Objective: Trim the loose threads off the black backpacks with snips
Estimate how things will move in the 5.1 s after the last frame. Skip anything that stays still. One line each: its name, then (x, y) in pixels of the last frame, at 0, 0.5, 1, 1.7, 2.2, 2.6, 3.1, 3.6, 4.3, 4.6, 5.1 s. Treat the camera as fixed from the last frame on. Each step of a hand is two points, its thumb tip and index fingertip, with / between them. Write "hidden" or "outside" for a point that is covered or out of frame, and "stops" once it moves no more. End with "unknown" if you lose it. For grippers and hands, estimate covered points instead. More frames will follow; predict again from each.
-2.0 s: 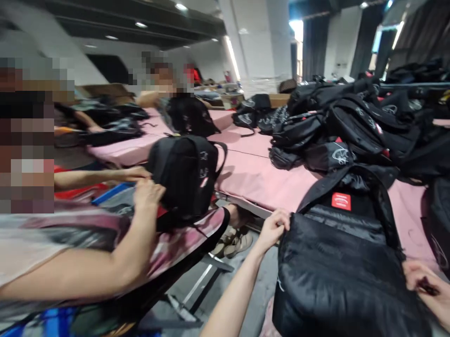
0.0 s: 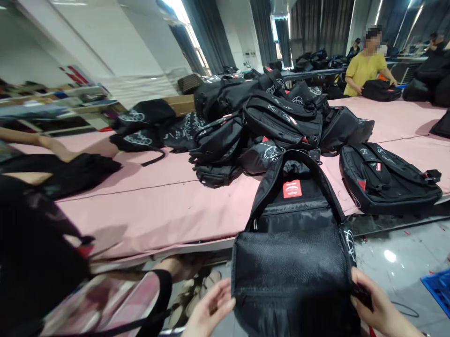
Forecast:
black backpack with white scribble print: (294, 255) (292, 237) (296, 233) (292, 237) (298, 236) stops
thread snips with red ribbon: (361, 295) (351, 271) (301, 196) (293, 207) (300, 201) stops
left hand: (235, 294)/(234, 279) (276, 216)/(277, 222) (283, 233)/(282, 246) (269, 226)/(263, 221) (281, 223)/(278, 218) (283, 226)/(280, 217) (283, 226)/(281, 217) (285, 226)/(281, 217) (288, 226)/(283, 218) (288, 225)/(283, 217) (285, 224)/(280, 216)
right hand: (349, 296)/(351, 298) (339, 276)/(346, 278) (302, 198)/(300, 200) (292, 208)/(299, 212) (297, 205)/(302, 208) (298, 205)/(303, 207) (298, 205)/(301, 207) (296, 204)/(301, 205) (296, 203)/(300, 205) (297, 203)/(300, 205) (297, 199)/(301, 201)

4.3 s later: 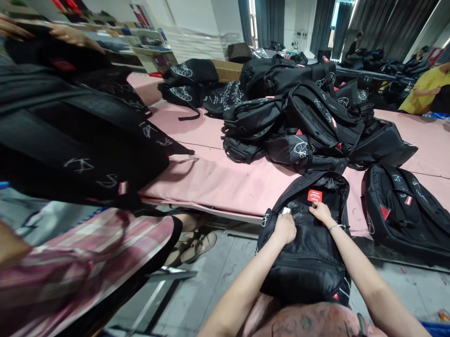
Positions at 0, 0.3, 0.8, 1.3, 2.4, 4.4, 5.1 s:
black backpack with white scribble print: (306, 238) (306, 238) (306, 239) (307, 238) (302, 238) (304, 209) (297, 247)
thread snips with red ribbon: (314, 206) (314, 206) (316, 205) (347, 192) (355, 222) (304, 231) (311, 234)
left hand: (297, 227)/(294, 217) (297, 226)/(293, 216) (295, 224)/(292, 214) (294, 223)/(290, 215) (313, 203)/(309, 194) unknown
right hand: (309, 207)/(313, 210) (311, 207)/(312, 210) (313, 204)/(315, 207) (344, 189)/(345, 187) (343, 223)/(337, 213) (308, 236)/(306, 230) (314, 227)/(307, 225)

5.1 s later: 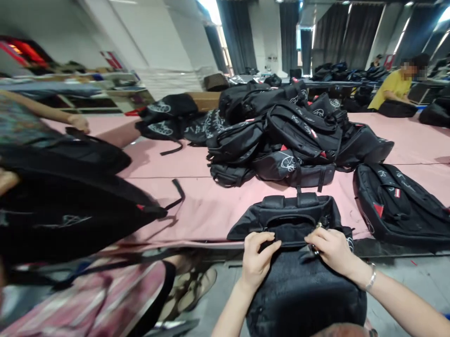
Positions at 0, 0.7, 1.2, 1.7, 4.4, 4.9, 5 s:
black backpack with white scribble print: (299, 267) (302, 251) (302, 243) (292, 245) (301, 255) (303, 257) (314, 255)
thread snips with red ribbon: (311, 249) (333, 212) (337, 214) (346, 212) hidden (364, 250) (377, 239)
left hand: (273, 245)/(281, 244) (276, 236)/(277, 228) (260, 235)/(260, 232) (257, 206)/(254, 203) (259, 255)/(256, 245) (260, 267)/(255, 257) unknown
right hand: (312, 240)/(306, 240) (331, 217)/(323, 210) (332, 218)/(329, 215) (337, 210)/(332, 213) unknown

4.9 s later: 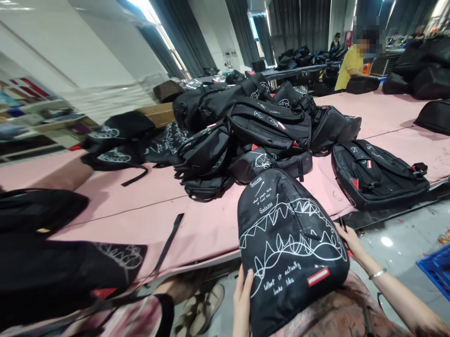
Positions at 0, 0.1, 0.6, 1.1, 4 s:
black backpack with white scribble print: (290, 248) (296, 244) (301, 226) (300, 229) (287, 234)
thread snips with red ribbon: (343, 226) (350, 214) (274, 312) (310, 270) (337, 258)
right hand: (335, 226)/(333, 231) (341, 216)/(335, 217) (284, 303)/(265, 314) (307, 272)/(297, 266) (332, 266)/(326, 253)

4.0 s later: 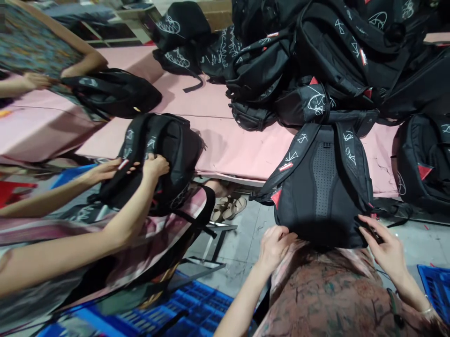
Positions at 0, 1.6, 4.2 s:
black backpack with white scribble print: (323, 187) (347, 193) (319, 191)
thread snips with red ribbon: (371, 231) (332, 254) (362, 246)
left hand: (292, 239)/(295, 236) (313, 244)/(309, 245) (348, 252)/(352, 251)
right hand: (362, 234)/(358, 221) (334, 259)/(334, 260) (359, 247)/(352, 237)

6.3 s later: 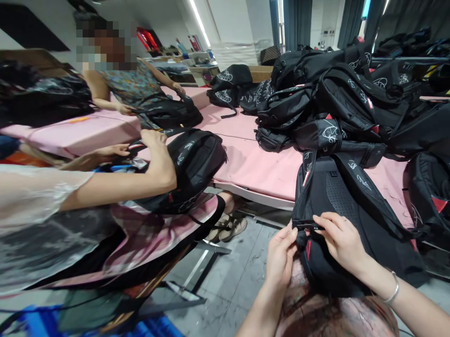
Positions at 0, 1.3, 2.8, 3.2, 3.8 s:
black backpack with white scribble print: (352, 225) (349, 230) (331, 233) (356, 234) (341, 235)
thread snips with red ribbon: (313, 226) (434, 241) outside outside (331, 211)
left hand: (299, 230)/(303, 228) (296, 233)/(293, 227) unknown
right hand: (323, 229)/(314, 220) (427, 242)/(422, 225) outside unknown

